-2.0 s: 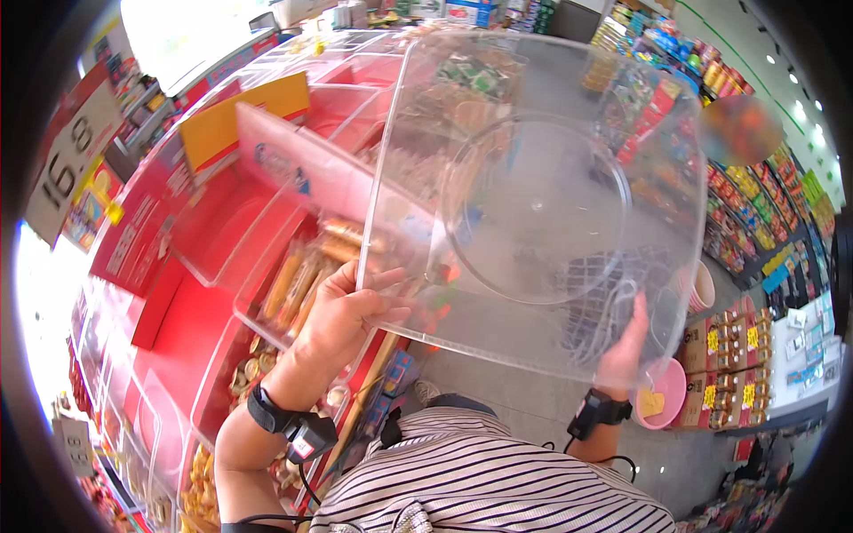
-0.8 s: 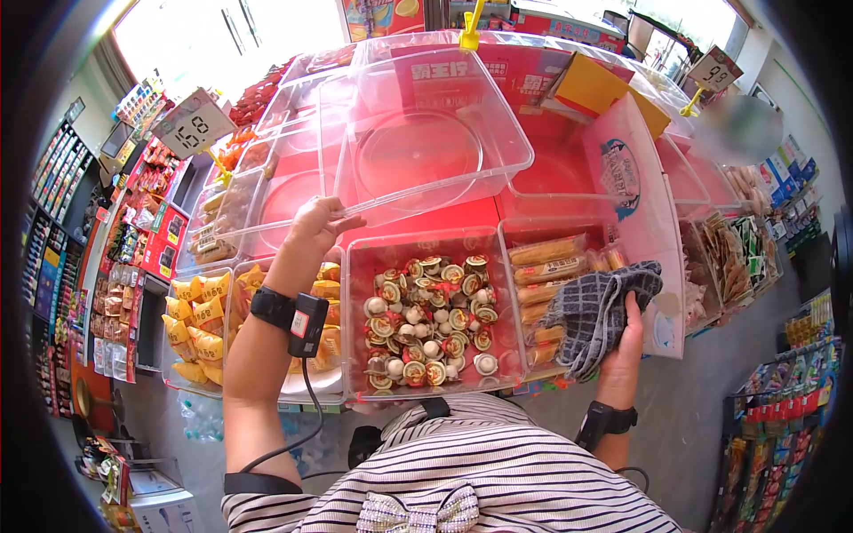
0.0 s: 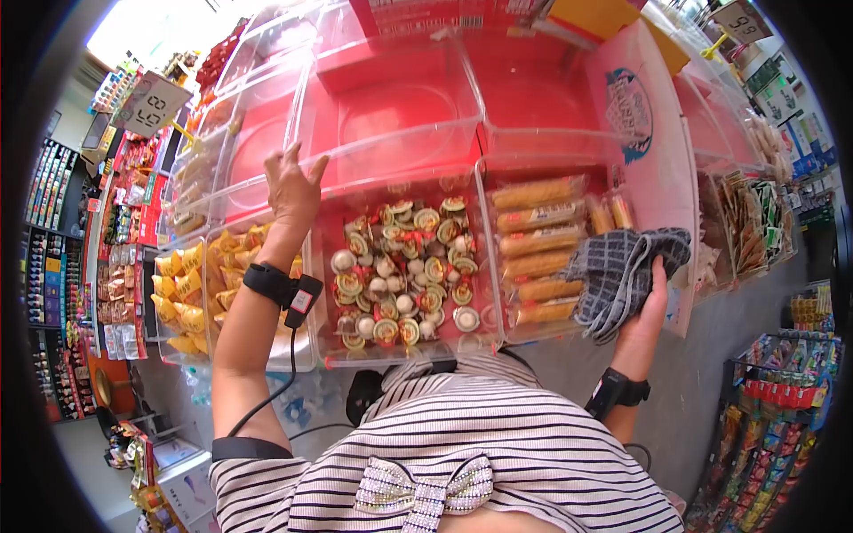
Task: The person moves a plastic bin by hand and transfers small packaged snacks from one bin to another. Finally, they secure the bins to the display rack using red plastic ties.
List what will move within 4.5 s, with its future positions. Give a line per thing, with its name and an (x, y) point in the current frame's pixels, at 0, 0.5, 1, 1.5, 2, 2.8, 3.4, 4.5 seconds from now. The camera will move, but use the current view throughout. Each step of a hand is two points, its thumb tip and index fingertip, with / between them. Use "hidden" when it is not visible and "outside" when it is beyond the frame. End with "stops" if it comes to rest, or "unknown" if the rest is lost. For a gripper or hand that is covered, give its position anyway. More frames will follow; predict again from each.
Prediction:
dark checkered cloth: (598, 262) (594, 255) (545, 199) stops
left hand: (321, 156)/(295, 141) (362, 248)/(356, 212) (347, 314)/(352, 276) (337, 313)/(330, 273) (333, 312)/(332, 280) (329, 309)/(333, 289) (328, 303)/(336, 288) (323, 298)/(326, 279)

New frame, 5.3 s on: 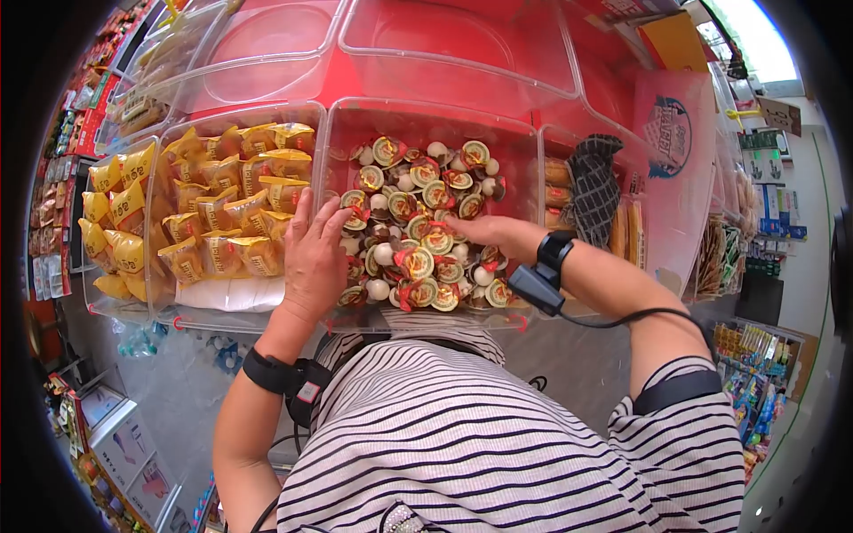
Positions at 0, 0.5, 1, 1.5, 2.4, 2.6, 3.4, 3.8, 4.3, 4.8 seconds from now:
handful of small snack cups: hidden (439, 245) (374, 162) stops
handful of small snack cups: hidden hidden hidden hidden hidden hidden (406, 257) (400, 253) (522, 42) (414, 45)
left hand: (332, 242)/(347, 210) (336, 249)/(350, 217) (336, 244)/(352, 222) (337, 247)/(350, 227) (339, 248)/(349, 234) (339, 250)/(347, 236) (341, 254)/(348, 238) stops
right hand: (441, 219)/(457, 232) (423, 218)/(407, 245) (391, 122)/(374, 144) (448, 185)/(481, 183) (390, 230)/(419, 199) (392, 234)/(421, 194) (385, 273)/(389, 251) (386, 287)/(385, 259) (571, 0)/outside (449, 18)/(464, 1)

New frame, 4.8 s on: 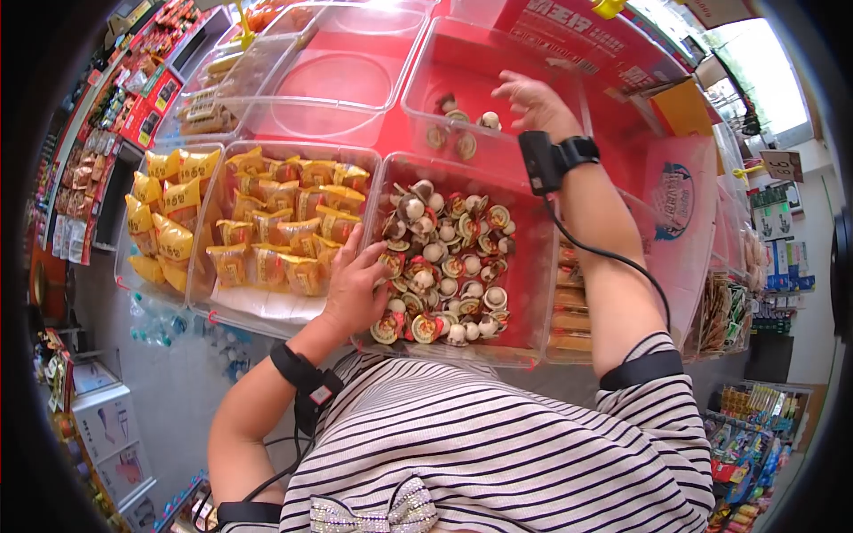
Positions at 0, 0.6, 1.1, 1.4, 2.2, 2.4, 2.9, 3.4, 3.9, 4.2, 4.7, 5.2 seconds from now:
handful of small snack cups: hidden hidden (428, 243) (418, 253) (536, 91) (509, 129) (491, 139) stops
handful of small snack cups: hidden hidden hidden hidden hidden hidden hidden hidden (437, 246) (435, 253) (546, 83) (497, 126)
right hand: (490, 93)/(502, 77) (400, 266)/(394, 224) (419, 260)/(407, 233) (408, 288)/(405, 246) (529, 72)/(525, 73) (507, 105)/(513, 101) (447, 248)/(455, 202) (420, 266)/(419, 212) (420, 270)/(415, 227) (429, 273)/(430, 248) (538, 71)/(545, 58) (404, 240)/(399, 197)

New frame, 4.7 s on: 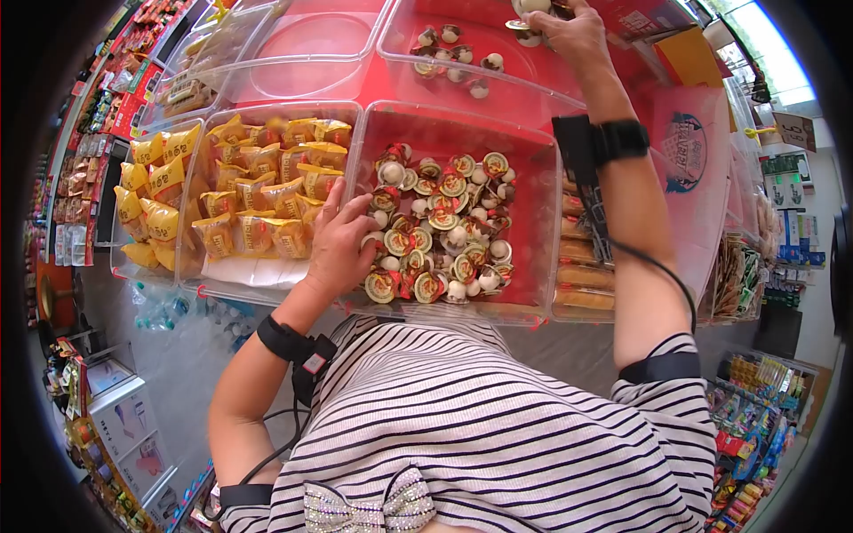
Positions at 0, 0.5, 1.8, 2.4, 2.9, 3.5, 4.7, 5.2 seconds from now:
handful of small snack cups: (536, 17) (486, 66) hidden hidden hidden hidden hidden hidden
handful of small snack cups: (397, 173) (397, 171) (450, 40) (483, 58) hidden hidden hidden hidden
handful of small snack cups: hidden hidden hidden hidden (427, 241) (432, 243) (456, 258) (540, 53)
right hand: (524, 5)/outside (392, 192)/(384, 147) (443, 66)/(455, 48) (435, 196)/(428, 159) (429, 271)/(409, 223) (440, 269)/(416, 227) (469, 284)/(437, 265) (534, 31)/(531, 19)

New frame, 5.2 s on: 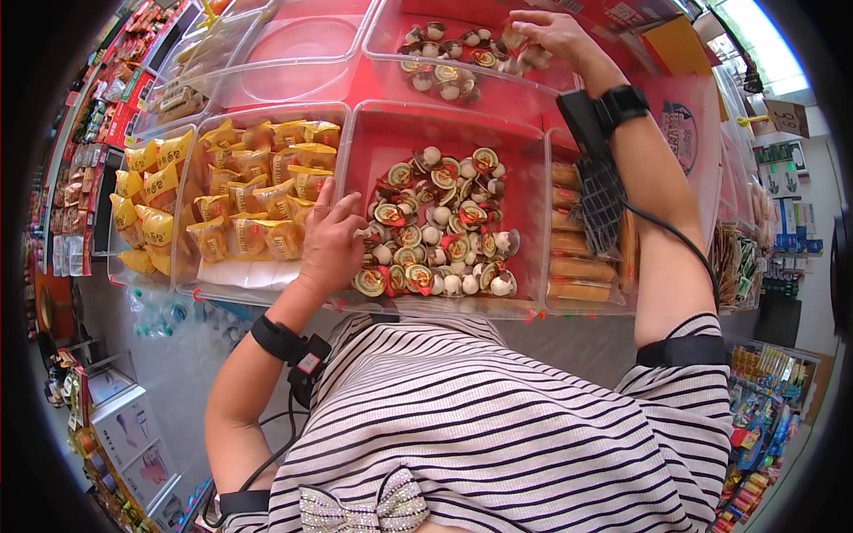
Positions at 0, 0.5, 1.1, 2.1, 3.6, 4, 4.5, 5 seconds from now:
handful of small snack cups: (525, 48) (494, 69) hidden hidden hidden hidden hidden hidden
handful of small snack cups: hidden hidden (439, 223) (455, 234) (488, 67) hidden hidden hidden
handful of small snack cups: hidden hidden hidden hidden hidden hidden (454, 264) (421, 272)
right hand: (517, 26)/(515, 14) (451, 194)/(447, 151) (441, 250)/(423, 210) (452, 257)/(438, 243) (452, 215)/(490, 201) (439, 245)/(455, 262) (438, 264)/(449, 243) (420, 301)/(409, 258)

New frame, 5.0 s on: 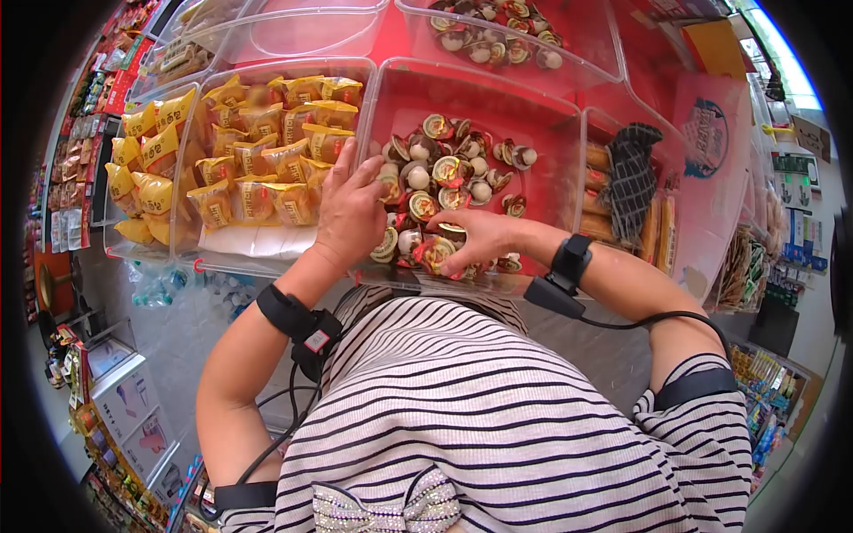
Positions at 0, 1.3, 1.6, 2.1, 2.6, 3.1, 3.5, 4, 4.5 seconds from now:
handful of small snack cups: (445, 245) (517, 16) hidden hidden hidden hidden hidden hidden hidden
handful of small snack cups: hidden (464, 243) (455, 244) (436, 208) (396, 229) outside (540, 15) hidden hidden
left hand: (373, 202)/(382, 194) (373, 203)/(385, 190) (373, 202)/(385, 187) (375, 202)/(386, 187) (378, 197)/(383, 179) (372, 185)/(378, 170) (369, 182)/(377, 167) (370, 187)/(376, 180) (364, 195)/(378, 187)
right hand: (444, 277)/(431, 228) (471, 273)/(451, 241) (471, 274)/(444, 253) (474, 165)/(420, 181) (378, 209)/(371, 198) outside (398, 183)/(386, 133) (397, 217)/(387, 166) (397, 221)/(390, 177)

